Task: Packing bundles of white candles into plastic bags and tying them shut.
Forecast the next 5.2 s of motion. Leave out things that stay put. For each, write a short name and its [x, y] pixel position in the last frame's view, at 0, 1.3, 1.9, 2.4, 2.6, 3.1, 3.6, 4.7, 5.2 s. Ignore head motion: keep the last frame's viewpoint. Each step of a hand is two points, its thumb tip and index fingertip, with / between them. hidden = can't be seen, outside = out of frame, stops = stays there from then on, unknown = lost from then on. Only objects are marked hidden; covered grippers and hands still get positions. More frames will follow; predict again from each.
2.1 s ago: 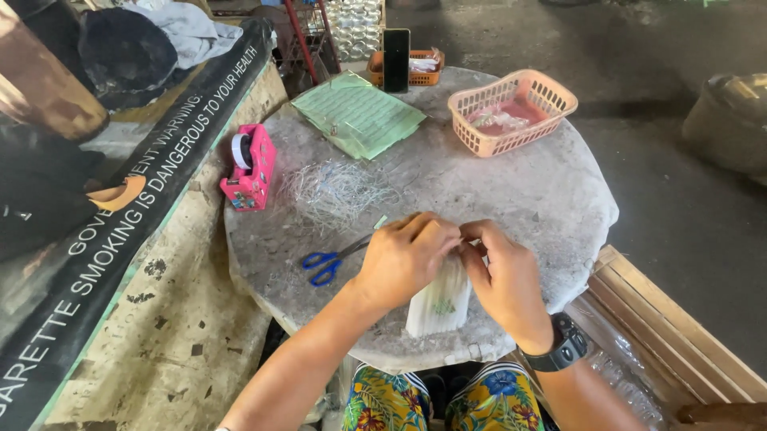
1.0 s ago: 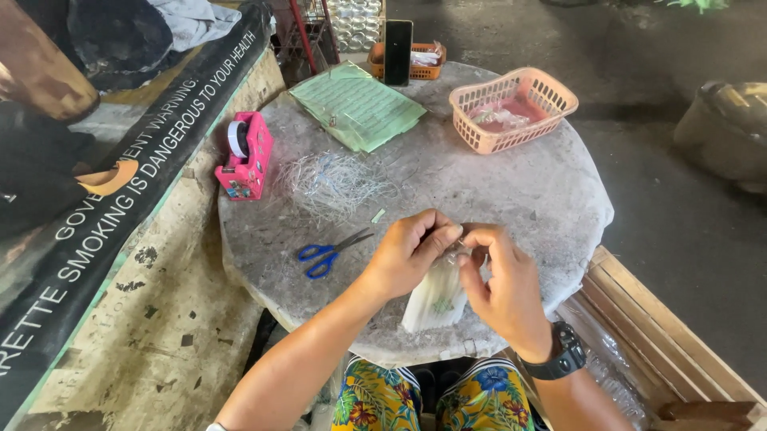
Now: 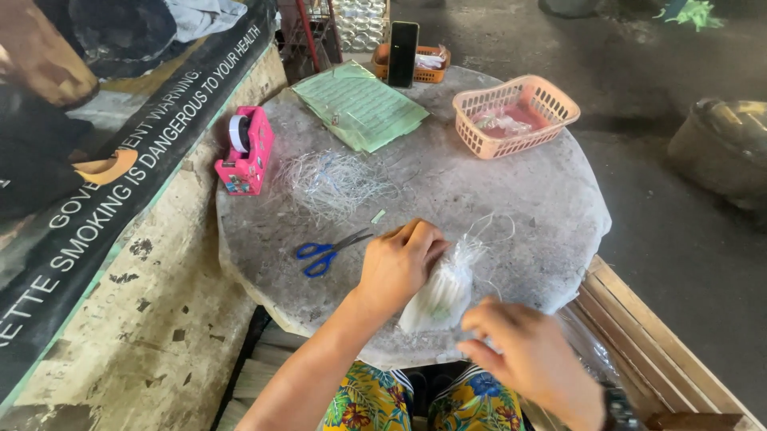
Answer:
clear plastic bag of white candles: [440, 293] [445, 300] [444, 304] [441, 302] [442, 300] [444, 301] [449, 301] [441, 300] [453, 302]
thin white plastic tie: [479, 278] [477, 267] [471, 269] [464, 249] [468, 252] [465, 246] [469, 256] [472, 286] hidden
left hand: [441, 238]/[429, 247] [455, 250]/[452, 257] [465, 257]/[461, 257] [462, 248]/[453, 230] [466, 248]/[461, 245] [462, 251]/[460, 241] [463, 254]/[457, 254] [450, 246]/[436, 248] [447, 327]/[435, 276]
right hand: [465, 335]/[476, 333] [476, 283]/[462, 275] [471, 250]/[466, 260] [474, 252]/[464, 268] [478, 248]/[466, 265] [480, 251]/[466, 264] [483, 244]/[474, 257] [486, 301]/[487, 307] [477, 317]/[479, 289]

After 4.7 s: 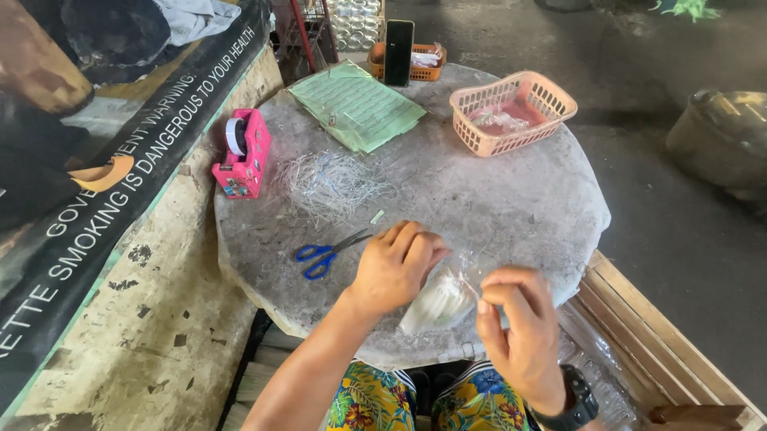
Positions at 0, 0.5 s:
left hand: [446, 246]/[432, 248] [445, 326]/[432, 275]
right hand: [483, 300]/[484, 306] [475, 316]/[476, 287]

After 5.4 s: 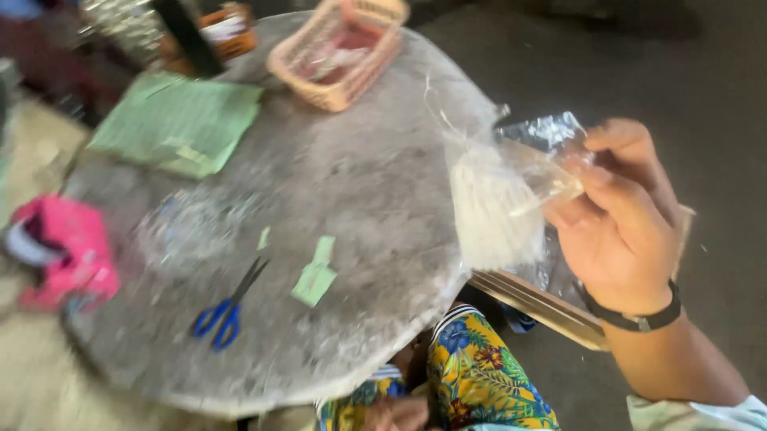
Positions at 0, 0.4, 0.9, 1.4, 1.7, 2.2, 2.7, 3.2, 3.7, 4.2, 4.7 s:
clear plastic bag of white candles: [496, 204] [323, 316] [331, 305] [342, 295] [440, 244] [393, 286] [324, 337] [343, 322] [339, 334] [330, 351] [327, 360]
small green paper label: hidden hidden hidden hidden [299, 291] [285, 278] [252, 286] [301, 294] [311, 283] [324, 327] [337, 372]
left hand: [388, 397]/[424, 399] [370, 333]/[313, 290] [318, 289]/[294, 266] [234, 220]/[215, 194] [299, 280]/[284, 287] [282, 284]/[275, 282] [249, 300]/[220, 288] [286, 299]/[272, 286] [270, 264]/[275, 276] [271, 260]/[276, 301] [311, 278]/[293, 283]
right hand: [593, 177]/[590, 153] [395, 290]/[391, 261] [355, 334]/[331, 276] [347, 269]/[348, 278] [465, 228]/[506, 252] [407, 260]/[413, 282] [301, 294]/[316, 300] [344, 311]/[335, 276] [341, 315]/[335, 261] [323, 335]/[315, 266] [309, 340]/[299, 273]

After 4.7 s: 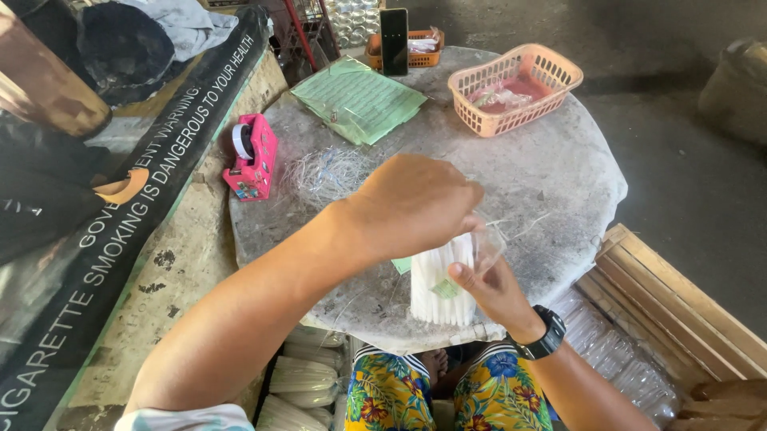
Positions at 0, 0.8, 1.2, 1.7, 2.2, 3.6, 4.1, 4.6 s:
small green paper label: [446, 289] [435, 299] [441, 313] [431, 312] [424, 304] [434, 301] stops
left hand: [468, 214]/[449, 215] [488, 196]/[476, 190] [465, 124]/[465, 132] [426, 233]/[419, 232] [421, 245]/[424, 251] [454, 228]/[437, 227] [462, 227]/[456, 218] [457, 202]/[457, 190]
right hand: [436, 260]/[439, 219] [453, 230]/[427, 227] [442, 239]/[437, 223] [442, 222]/[436, 219] [421, 223]/[413, 227] [435, 231]/[438, 221] [476, 221]/[476, 180] [414, 256]/[418, 251]

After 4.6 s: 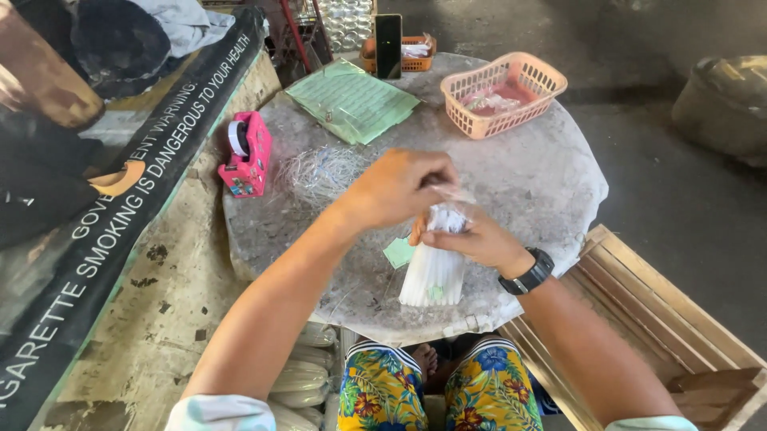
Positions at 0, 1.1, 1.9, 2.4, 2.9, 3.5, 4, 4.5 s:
clear plastic bag of white candles: [435, 261] [429, 263] [424, 258] [412, 264] [416, 264] [423, 271] [427, 271] [431, 268]
thin blue plastic tie: hidden hidden hidden hidden hidden [449, 172] [439, 207] [407, 204]
left hand: [455, 196]/[455, 185] [456, 209]/[452, 208] [341, 153]/[336, 148] [326, 191]/[328, 175] [306, 93]/[305, 93] [448, 137]/[453, 139] [440, 143]/[446, 154] [382, 178]/[385, 185]
right hand: [414, 248]/[418, 243] [440, 238]/[458, 238] [462, 219]/[449, 235] [445, 237]/[436, 253] [448, 236]/[435, 249] [444, 232]/[429, 240] [448, 234]/[428, 241] [448, 221]/[435, 232]

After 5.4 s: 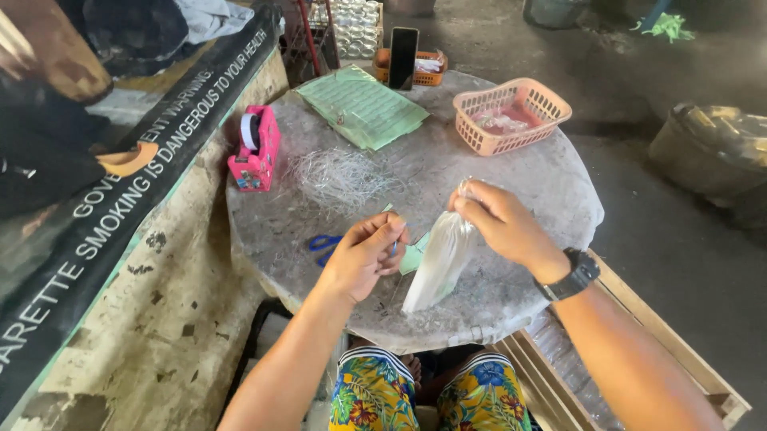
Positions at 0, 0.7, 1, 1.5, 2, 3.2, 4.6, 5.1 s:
clear plastic bag of white candles: [440, 259] [291, 308] [508, 335] [455, 251] [476, 293] [458, 268] [458, 268] [459, 274]
thin blue plastic tie: [413, 230] [434, 223] [447, 218] [474, 187] hidden [468, 204] [462, 170] [496, 204]
left hand: [400, 219]/[405, 238] [483, 176]/[470, 198] [395, 201]/[387, 233] [470, 194]/[461, 194] [487, 254]/[486, 252] [466, 216]/[461, 228] [468, 201]/[463, 197] [481, 203]/[477, 206]
right hand: [455, 197]/[449, 208] [442, 125]/[443, 159] [496, 213]/[492, 245] [489, 178]/[477, 191] [465, 229]/[476, 250] [462, 227]/[471, 230] [480, 208]/[472, 212] [477, 212]/[475, 214]

